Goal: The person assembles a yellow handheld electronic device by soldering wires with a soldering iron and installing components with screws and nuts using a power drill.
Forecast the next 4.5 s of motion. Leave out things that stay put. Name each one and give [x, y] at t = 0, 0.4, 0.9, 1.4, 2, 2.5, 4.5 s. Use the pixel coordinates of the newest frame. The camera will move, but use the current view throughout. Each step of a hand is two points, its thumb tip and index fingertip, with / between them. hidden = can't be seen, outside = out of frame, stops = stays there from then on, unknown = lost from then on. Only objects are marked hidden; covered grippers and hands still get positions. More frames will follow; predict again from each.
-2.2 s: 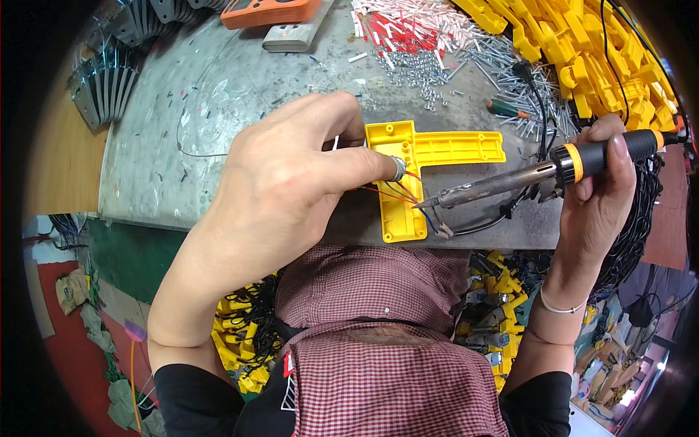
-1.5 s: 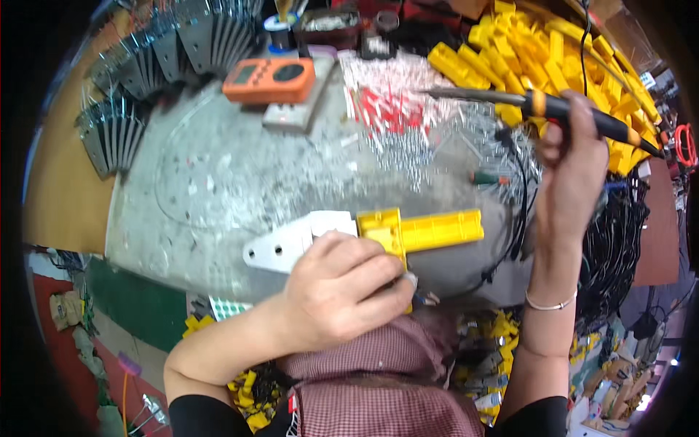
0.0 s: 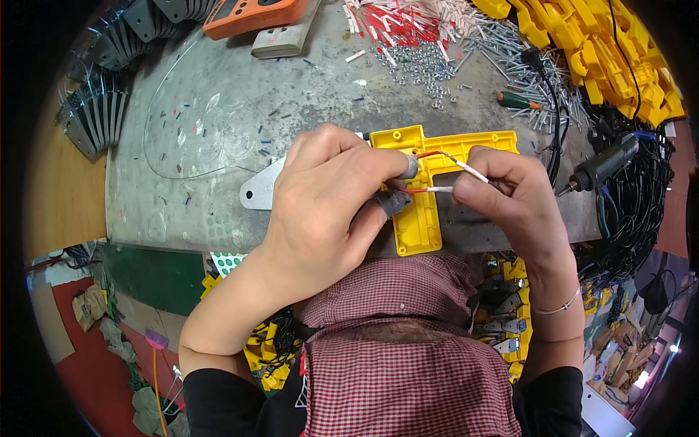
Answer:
yellow device body with metal heating plate: [384, 164] [368, 161] [382, 178] [374, 180] [411, 176] [408, 164] [387, 34]
black power cord with plug: [555, 153] [552, 151] [558, 145] [557, 148] [556, 172] [553, 165] [553, 165]
left hand: [367, 198]/[396, 172] [383, 167]/[404, 123] [391, 192]/[418, 162] [387, 193]/[418, 168] [383, 193]/[412, 180] [393, 203]/[402, 191] [595, 195]/[591, 103]
right hand: [453, 193]/[459, 195] [436, 205]/[438, 203] [453, 177]/[457, 180] [452, 179]/[464, 188] [443, 237]/[458, 230] [534, 96]/[521, 71] [524, 159]/[545, 121]

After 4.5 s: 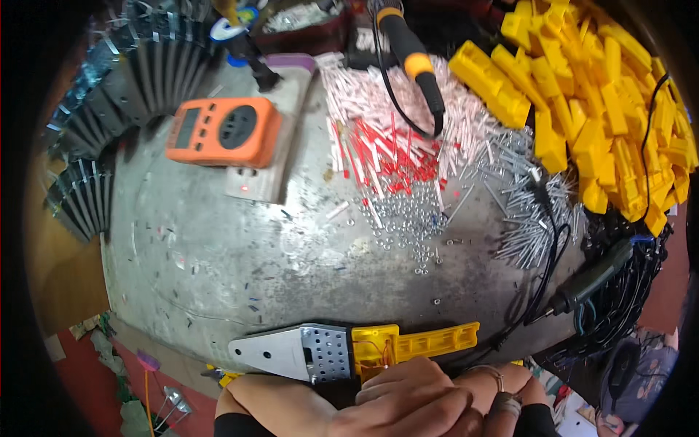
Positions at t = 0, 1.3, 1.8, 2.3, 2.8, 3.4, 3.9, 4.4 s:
yellow device body with metal heating plate: [354, 351] [353, 356] [360, 358] [368, 342] [357, 351] stops
black power cord with plug: [548, 268] [548, 268] [538, 301] [539, 286] [532, 293] stops
left hand: [518, 418]/[536, 397] [388, 390]/[397, 363] [377, 367]/[397, 349] [375, 362]/[405, 339] [379, 375]/[412, 347] [376, 372]/[405, 340] [376, 369]/[411, 337] [385, 370]/[408, 344]
right hand: [473, 382]/[492, 386] [450, 341]/[418, 335] [511, 353]/[515, 340] [480, 331]/[482, 317] [540, 284]/[541, 273] [634, 129]/[640, 109] unknown

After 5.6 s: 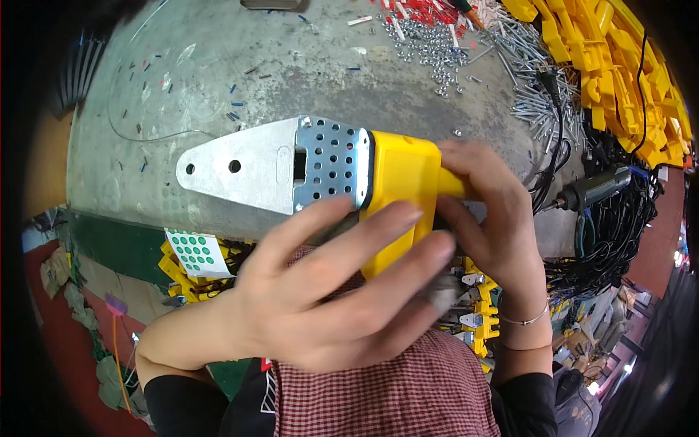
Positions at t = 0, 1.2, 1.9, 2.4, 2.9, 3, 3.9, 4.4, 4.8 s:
yellow device body with metal heating plate: [352, 170] [346, 176] [351, 180] [353, 179] [357, 178] [352, 178] [339, 174] [346, 179] [360, 159]
yellow plastic housing cover: [406, 186] [408, 189] [411, 193] [412, 193] [412, 192] [410, 191] [395, 189] [406, 192] [419, 174]
left hand: [394, 290]/[415, 272] [387, 254]/[400, 244] [397, 262]/[417, 252] [400, 263]/[417, 253] [403, 265]/[422, 256] [401, 265]/[420, 256] [393, 259]/[405, 244] [394, 266]/[413, 251] [396, 252]/[425, 216]
right hand: [442, 201]/[447, 156] [488, 86]/[490, 79] [487, 73]/[489, 65] [471, 76]/[474, 71] [436, 149]/[428, 136] [474, 158]/[470, 145] [506, 65]/[498, 55] [476, 52]/[476, 47] [451, 270]/[456, 257]

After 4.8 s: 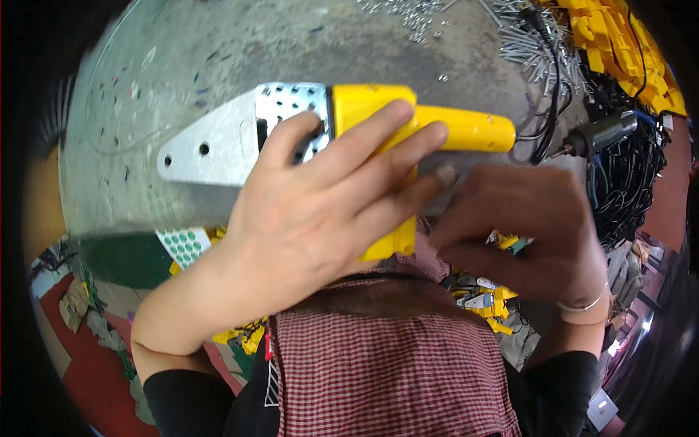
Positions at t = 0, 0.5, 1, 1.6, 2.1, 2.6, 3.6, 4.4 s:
yellow device body with metal heating plate: [325, 126] [332, 127] [331, 119] [320, 141] [308, 140] [305, 143] [345, 134] [377, 134]
yellow plastic housing cover: [399, 131] [400, 143] [402, 133] [390, 146] [382, 143] [372, 147] [404, 157] [438, 144]
left hand: [386, 223]/[413, 177] [355, 238]/[427, 172] [365, 215]/[428, 161] [364, 258]/[420, 182] [373, 244]/[398, 182] [372, 250]/[397, 190] [389, 127]/[449, 96] [410, 145]/[475, 107]
right hand: [450, 237]/[452, 222] [425, 266]/[428, 257] [381, 286]/[388, 275] [445, 21]/[442, 14] [507, 107]/[519, 99] [494, 175]/[487, 161] [487, 102]/[439, 85] [405, 189]/[413, 160]

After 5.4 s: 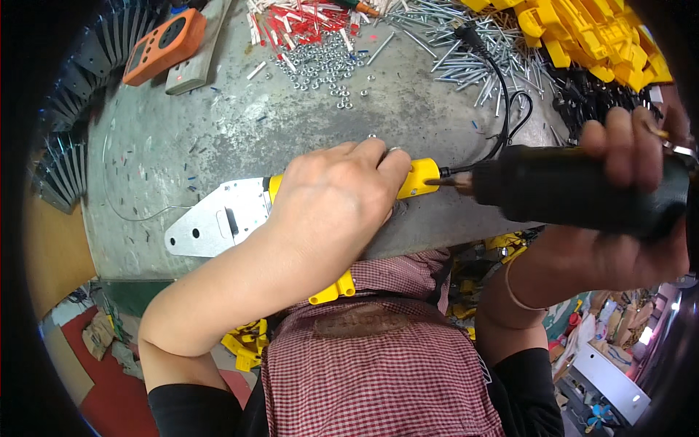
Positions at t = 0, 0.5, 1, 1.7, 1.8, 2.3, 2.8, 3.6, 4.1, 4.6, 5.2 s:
yellow device body with metal heating plate: [273, 205] [301, 216] [289, 206] [320, 199] [328, 196] [328, 188] [301, 176] [285, 175] [318, 173] [297, 223] [296, 227]
yellow plastic housing cover: [344, 197] [338, 201] [331, 199] [361, 187] [368, 185] [369, 179] [349, 176] [354, 170] [362, 163] [334, 222] [336, 219]
dark green electric screwdriver: [573, 191] [388, 162] [392, 222] [109, 281] [108, 260] [128, 259] [233, 392] [287, 402] [277, 391] [528, 169] [493, 169]
left hand: [365, 213]/[391, 168] [384, 222]/[401, 180] [382, 206]/[398, 169] [339, 282]/[362, 254] [344, 282]/[366, 255] [353, 277]/[363, 243] [329, 248]/[345, 218] [342, 245]/[348, 221] [359, 249]/[361, 220] [298, 267]/[270, 199] [287, 261]/[269, 195]

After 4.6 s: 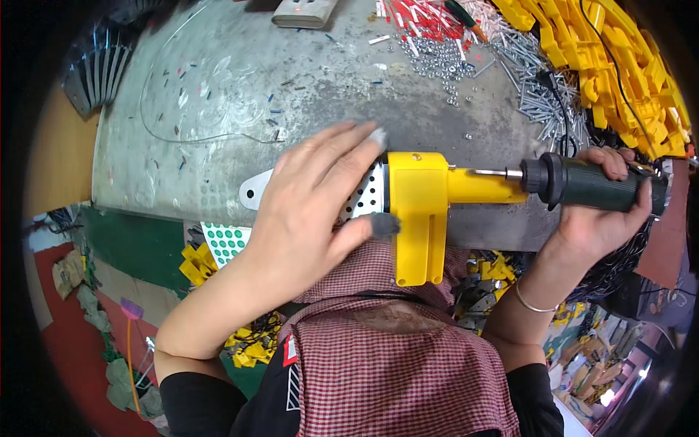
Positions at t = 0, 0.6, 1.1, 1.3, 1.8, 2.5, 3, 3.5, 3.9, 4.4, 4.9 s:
yellow device body with metal heating plate: [382, 188] [368, 195] [371, 198] [365, 194] [352, 197] [356, 188] [361, 193] [361, 193] [380, 187] [369, 188] [368, 193]
yellow plastic housing cover: [435, 191] [424, 192] [425, 195] [423, 193] [416, 192] [424, 188] [427, 188] [427, 188] [431, 190] [420, 190] [421, 195]
dark green electric screwdriver: [590, 184] [559, 184] [554, 182] [558, 195] [544, 222] [544, 222] [543, 224] [544, 218] [549, 220] [545, 221] [547, 227]
small silver screw: [416, 157] [401, 164] [405, 167] [401, 161] [391, 160] [387, 163] [395, 166] [395, 166] [414, 156] [401, 159] [403, 170]
left hand: [385, 230]/[383, 150] [360, 225]/[368, 149] [362, 225]/[373, 150] [362, 223]/[371, 148] [360, 222]/[361, 148] [361, 181]/[378, 120] [360, 82]/[391, 62] [360, 94]/[358, 86] [354, 237]/[346, 223] [338, 228]/[350, 216] [343, 226]/[349, 212]
right hand: [648, 190]/[631, 157] [622, 189]/[606, 160] [616, 186]/[599, 154] [624, 203]/[607, 168] [608, 228]/[595, 201] [601, 224]/[585, 191] [602, 228]/[585, 195] [605, 228]/[591, 190] [606, 229]/[596, 200] stops

